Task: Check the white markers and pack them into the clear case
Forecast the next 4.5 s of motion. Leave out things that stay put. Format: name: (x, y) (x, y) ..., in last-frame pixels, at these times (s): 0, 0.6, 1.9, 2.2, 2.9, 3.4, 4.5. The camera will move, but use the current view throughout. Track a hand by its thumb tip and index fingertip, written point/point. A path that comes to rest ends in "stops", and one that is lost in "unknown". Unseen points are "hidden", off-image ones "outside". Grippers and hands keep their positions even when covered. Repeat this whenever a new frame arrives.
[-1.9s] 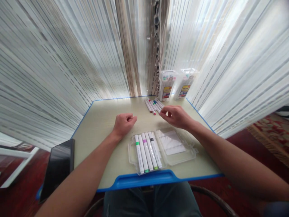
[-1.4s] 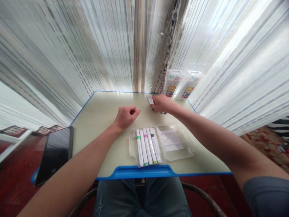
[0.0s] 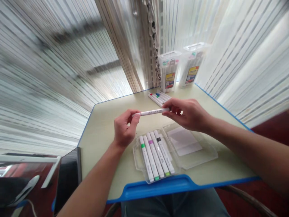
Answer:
right hand: (163, 114)/(166, 112) (164, 112)/(163, 110) (164, 111)/(163, 110) (164, 111)/(163, 110) (164, 110)/(164, 109) (167, 102)/(161, 102) (164, 105)/(162, 107)

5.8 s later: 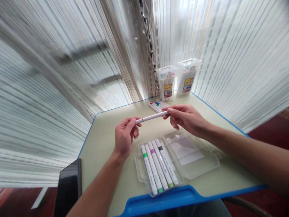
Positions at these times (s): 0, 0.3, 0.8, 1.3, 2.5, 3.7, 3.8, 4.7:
white marker with brown end: (151, 117) (152, 118) (151, 118) (151, 121) (149, 121) (158, 131) (158, 131) (154, 133)
left hand: (137, 119)/(140, 120) (138, 120)/(140, 120) (139, 122)/(140, 121) (143, 123)/(142, 123) (136, 118)/(139, 117) (144, 123)/(147, 117) (145, 123)/(147, 116) (159, 143)/(161, 131)
right hand: (167, 110)/(162, 111) (166, 109)/(163, 113) (164, 114)/(164, 117) (163, 119)/(162, 117) (162, 120)/(164, 123) (161, 139)/(162, 136) (161, 139)/(163, 136) (162, 134)/(160, 138)

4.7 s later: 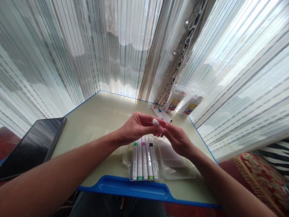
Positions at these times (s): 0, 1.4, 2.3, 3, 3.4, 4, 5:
white marker with brown end: (158, 125) (155, 120) (153, 130) (152, 134) (153, 138) (154, 140) (154, 140)
left hand: (162, 132)/(167, 125) (160, 118)/(161, 115) (158, 122)/(153, 112) (157, 127)/(155, 119) (157, 131)/(157, 125) (157, 134)/(158, 127) (157, 135)/(158, 134)
right hand: (162, 130)/(157, 134) (159, 133)/(156, 128) (154, 152)/(151, 133) (153, 159)/(147, 137) (154, 163)/(148, 142) (155, 162)/(150, 146) (155, 160)/(151, 148)

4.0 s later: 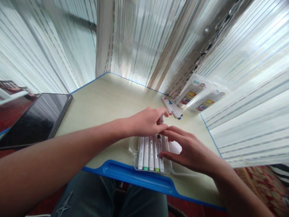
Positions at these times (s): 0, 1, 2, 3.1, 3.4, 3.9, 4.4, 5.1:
left hand: (167, 126)/(169, 119) (168, 127)/(168, 126) (168, 130)/(168, 128) (169, 133)/(167, 132) stops
right hand: (162, 155)/(158, 138) (162, 153)/(158, 139) (163, 153)/(159, 141) (164, 156)/(157, 140) (164, 156)/(157, 140) (165, 157)/(157, 141) stops

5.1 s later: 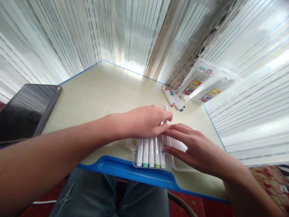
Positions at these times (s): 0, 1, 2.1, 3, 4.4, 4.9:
right hand: (166, 150)/(158, 136) (166, 151)/(159, 138) (168, 143)/(162, 138) stops

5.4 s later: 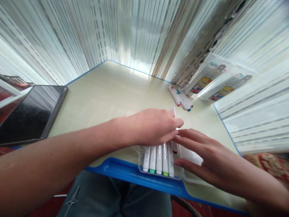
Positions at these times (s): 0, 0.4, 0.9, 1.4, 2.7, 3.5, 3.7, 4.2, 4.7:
white marker with brown end: (174, 131) (173, 130) (174, 126) (173, 127) (175, 124) (181, 123) (182, 122) (183, 120) (181, 109)
left hand: (177, 132)/(173, 132) (176, 130)/(172, 131) (172, 127)/(173, 130) (169, 127)/(172, 130) (171, 124)/(176, 127) (171, 114)/(185, 114) (171, 114)/(187, 111) (180, 100)/(187, 96) (180, 92)/(182, 93)
right hand: (177, 161)/(165, 138) (176, 153)/(167, 140) (176, 145)/(170, 140) (175, 144)/(167, 138) (176, 142)/(169, 135) (187, 131)/(182, 116) (188, 133)/(178, 121) (193, 133)/(179, 129) (185, 132)/(180, 124)

